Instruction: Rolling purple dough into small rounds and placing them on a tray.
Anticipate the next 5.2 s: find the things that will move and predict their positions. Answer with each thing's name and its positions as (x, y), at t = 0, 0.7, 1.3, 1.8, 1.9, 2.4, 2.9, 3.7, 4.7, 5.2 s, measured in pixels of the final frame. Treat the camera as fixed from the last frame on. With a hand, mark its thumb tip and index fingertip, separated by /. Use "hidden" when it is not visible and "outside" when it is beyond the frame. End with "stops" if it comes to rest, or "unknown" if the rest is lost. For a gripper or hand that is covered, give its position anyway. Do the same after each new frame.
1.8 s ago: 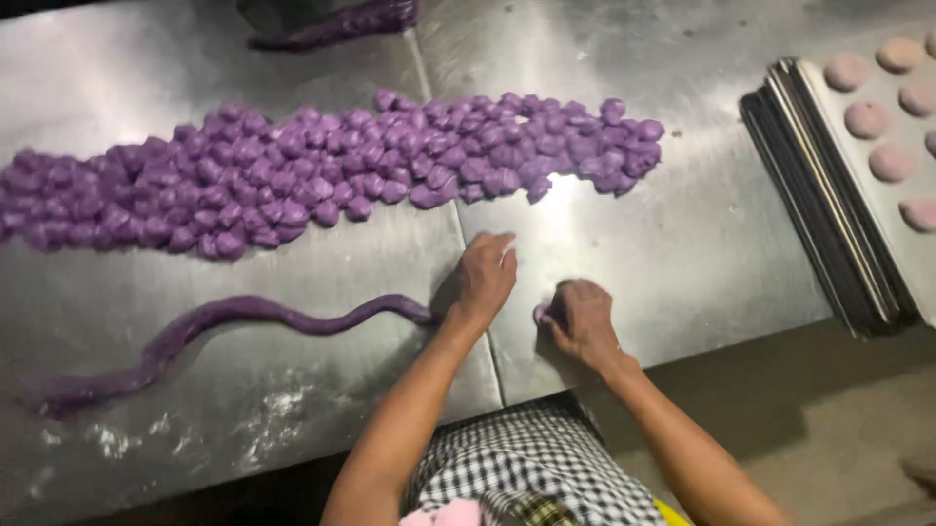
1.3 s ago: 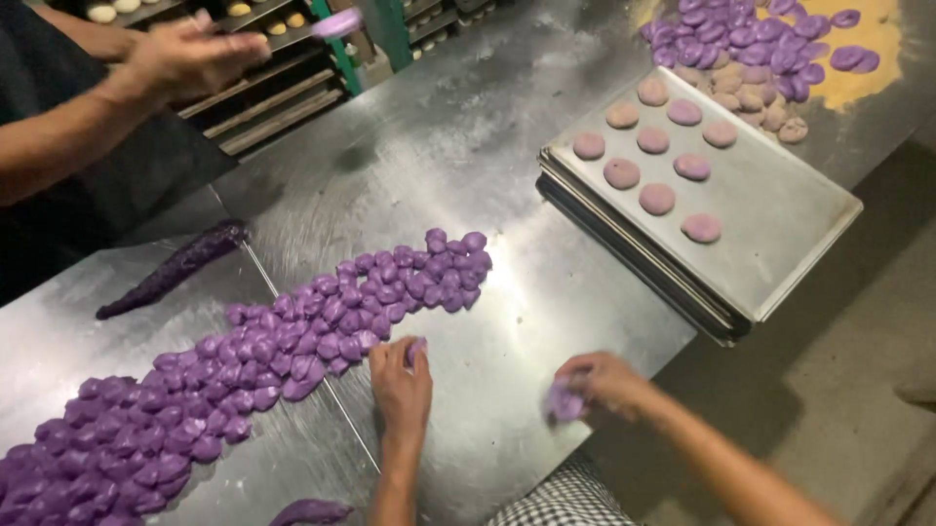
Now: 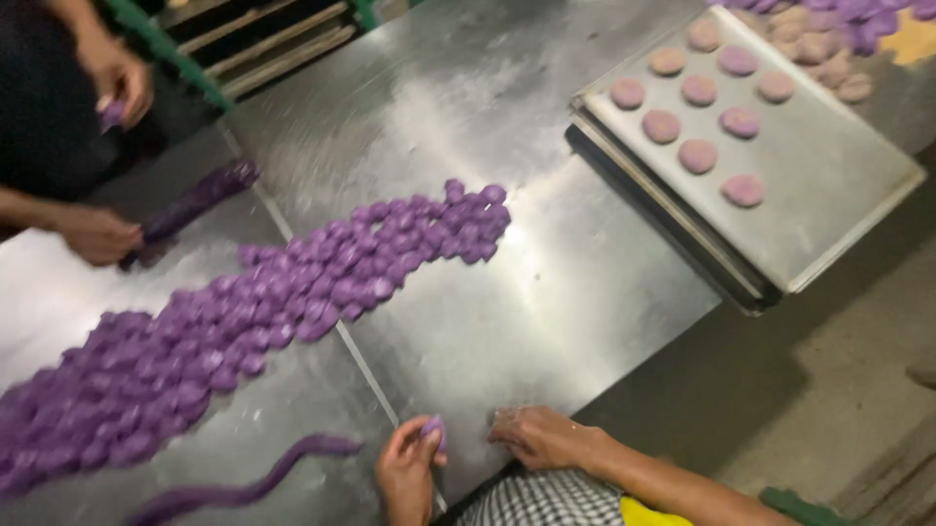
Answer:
purple dough round: (434, 431) (318, 525) (355, 433) (446, 400) (458, 401) (456, 379) (467, 379) (475, 376) (475, 361) (552, 414)
left hand: (434, 432)/(425, 419) outside/(304, 516) (339, 438)/(343, 430) (446, 430)/(436, 391) (454, 426)/(442, 393) (446, 384)/(442, 375) (460, 392)/(459, 380) (342, 455)/(337, 425) (408, 345)/(408, 333) (456, 225)/(458, 213)
right hand: (513, 431)/(497, 424) (357, 416)/(359, 386) (412, 405)/(413, 391) (454, 409)/(451, 388) (461, 406)/(454, 388) (461, 372)/(448, 363) (473, 388)/(460, 364) (464, 370)/(472, 359) (463, 349)/(470, 318) (561, 413)/(557, 400)

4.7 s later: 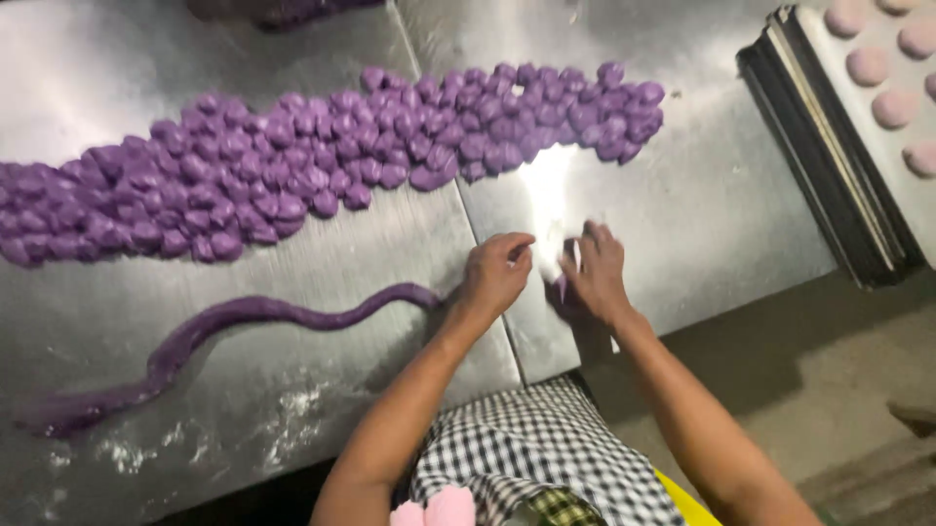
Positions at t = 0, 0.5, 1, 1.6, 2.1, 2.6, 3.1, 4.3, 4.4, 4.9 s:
purple dough round: (562, 285) (628, 354) (671, 226) (669, 207) stops
purple dough round: hidden hidden (425, 330) (309, 399) (365, 344) (473, 347) (502, 309) (512, 317) (516, 314) (528, 307)
left hand: (528, 248)/(529, 236) (591, 140)/(601, 126) (414, 329)/(406, 310) (312, 396)/(308, 382) (361, 344)/(365, 337) (477, 368)/(472, 330) (498, 310)/(491, 303) (467, 340)/(467, 300) (445, 338)/(447, 307) (398, 351)/(405, 329)
right hand: (561, 269)/(576, 241) (652, 352)/(644, 340) (676, 251)/(680, 227) (390, 321)/(393, 299) (444, 334)/(449, 319) (485, 350)/(477, 320) (521, 316)/(500, 296) (517, 317)/(511, 309) (511, 321)/(510, 308) (521, 304)/(527, 304)

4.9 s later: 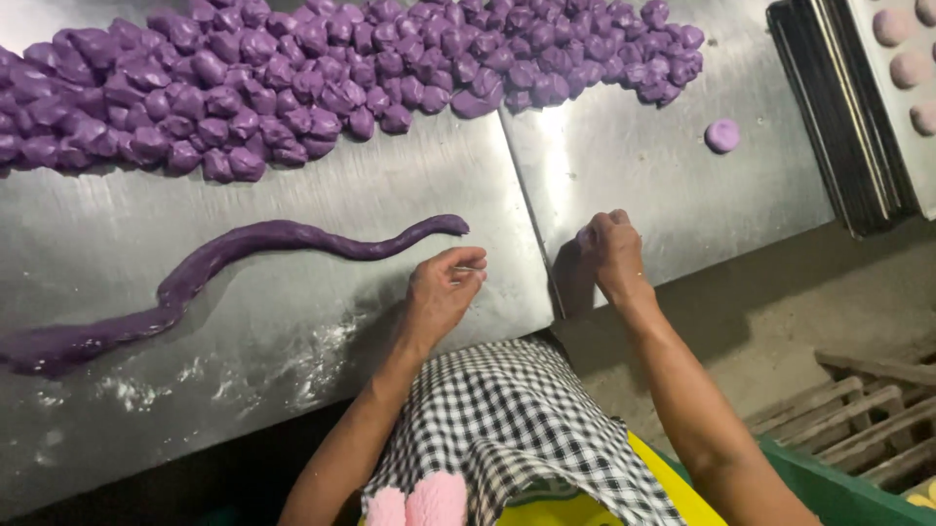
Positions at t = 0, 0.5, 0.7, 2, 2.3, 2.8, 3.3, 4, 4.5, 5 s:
purple dough round: (586, 238) hidden hidden (748, 156) stops
purple dough round: hidden hidden hidden hidden hidden (653, 99) (389, 343) (418, 264) (592, 264) (576, 249)
left hand: (480, 278)/(482, 255) (459, 269)/(461, 251) (444, 264)/(446, 247) (637, 175)/(634, 162) (692, 100)/(699, 78) (655, 111)/(647, 86) (399, 348)/(370, 342) (424, 254)/(427, 250) (596, 292)/(592, 244) (580, 263)/(569, 237)
right hand: (585, 234)/(592, 234) (559, 204)/(593, 167) (558, 207)/(595, 169) (688, 251)/(691, 229) (689, 243)/(699, 221) (685, 235)/(687, 222) (461, 236)/(458, 199) (538, 251)/(531, 236) (601, 275)/(603, 244) (591, 234)/(579, 231)

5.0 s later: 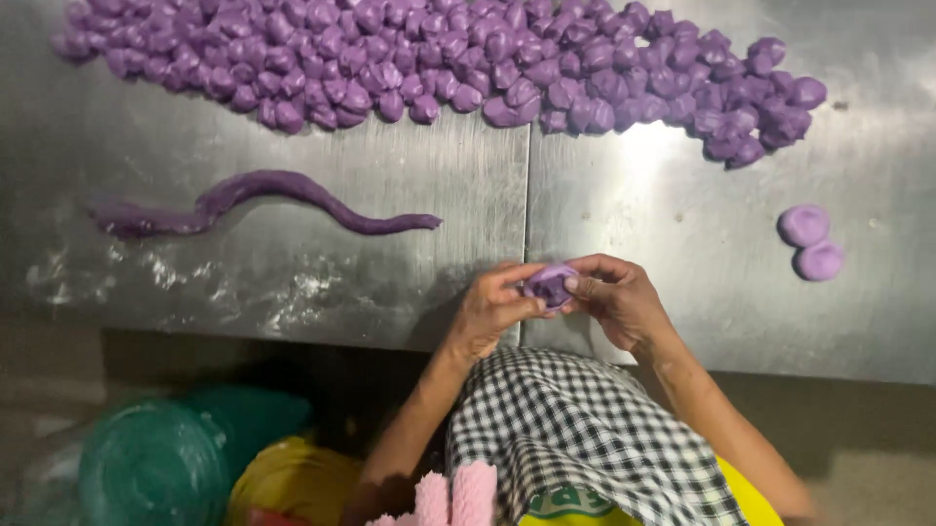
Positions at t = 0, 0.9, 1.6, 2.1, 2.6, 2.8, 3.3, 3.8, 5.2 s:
purple dough round: (551, 285) (561, 275) (558, 272) (567, 274) (583, 266) (590, 263) (613, 283) hidden (883, 195)
left hand: (545, 299)/(549, 271) (555, 277)/(552, 264) (560, 269)/(553, 253) (565, 288)/(573, 257) (569, 269)/(574, 252) (559, 285)/(574, 235) (440, 289)/(449, 262) (402, 290)/(407, 275) (610, 270)/(608, 257)
right hand: (573, 276)/(566, 269) (585, 290)/(569, 255) (580, 291)/(569, 250) (575, 283)/(576, 266) (584, 280)/(588, 255) (590, 281)/(591, 262) (603, 286)/(615, 281) (615, 209)/(648, 183) (776, 151)/(821, 119)

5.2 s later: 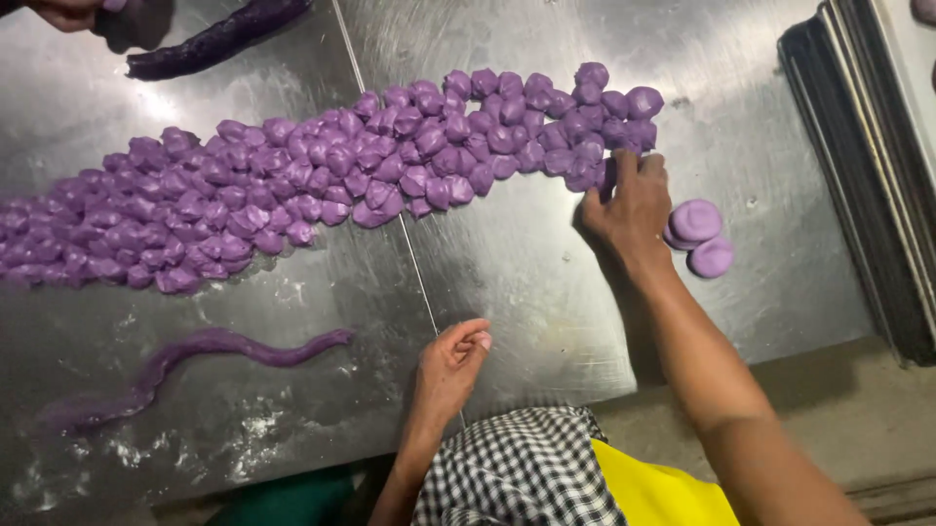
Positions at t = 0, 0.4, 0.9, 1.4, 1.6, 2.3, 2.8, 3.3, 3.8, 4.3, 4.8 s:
purple dough round: (622, 171) (501, 336) (273, 436) (283, 398) (331, 366) (469, 376) (308, 452) (264, 425) (369, 418) (439, 371) (473, 334)
left hand: (486, 342)/(485, 326) (478, 347)/(489, 321) (283, 439)/(283, 418) (283, 392)/(287, 388) (335, 384)/(343, 359) (459, 398)/(465, 361) (300, 471)/(310, 439) (251, 443)/(268, 408) (356, 443)/(371, 397) (434, 373)/(434, 352) (475, 331)/(468, 319)
right hand: (594, 187)/(618, 151) (516, 340)/(515, 311) (336, 342)/(316, 321) (390, 312)/(391, 296) (391, 375)/(395, 339) (484, 388)/(480, 357) (348, 328)/(336, 316) (357, 337)/(350, 328) (390, 424)/(397, 408) (459, 359)/(452, 352) (493, 351)/(477, 326)

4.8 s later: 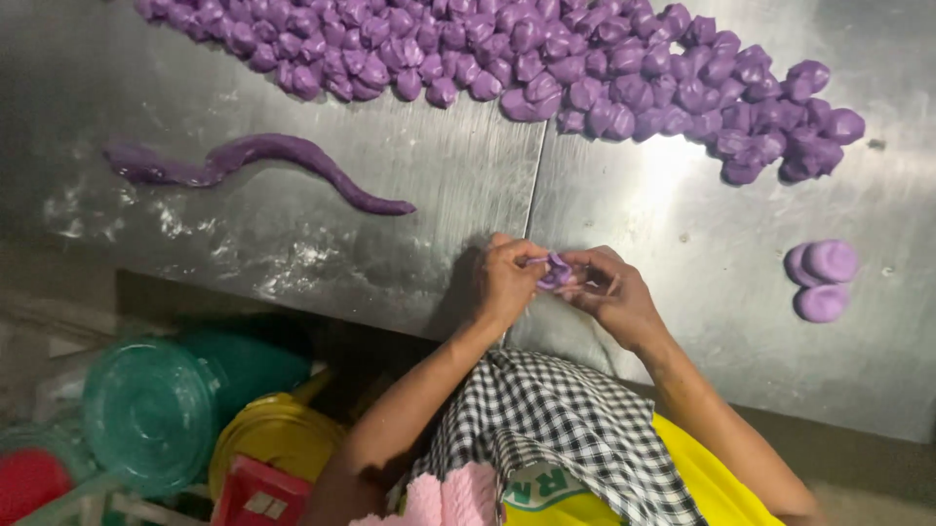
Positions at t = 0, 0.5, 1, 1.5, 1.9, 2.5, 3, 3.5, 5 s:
purple dough round: (553, 270) (573, 276) (575, 270) (575, 274) (576, 298) (587, 287) (635, 315) (879, 286) (739, 308)
left hand: (550, 270)/(547, 257) (566, 278)/(560, 266) (561, 281)/(573, 272) (542, 297)/(562, 246) (413, 283)/(427, 250) (386, 275)/(400, 251) (424, 273)/(435, 254) (508, 265)/(518, 249) (307, 302)/(302, 285)
right hand: (570, 291)/(565, 263) (583, 299)/(578, 266) (585, 289)/(582, 263) (581, 296)/(574, 268) (576, 304)/(581, 297) (603, 230)/(649, 200) (650, 321)/(674, 305) (840, 285)/(855, 270) (414, 228)/(409, 201)

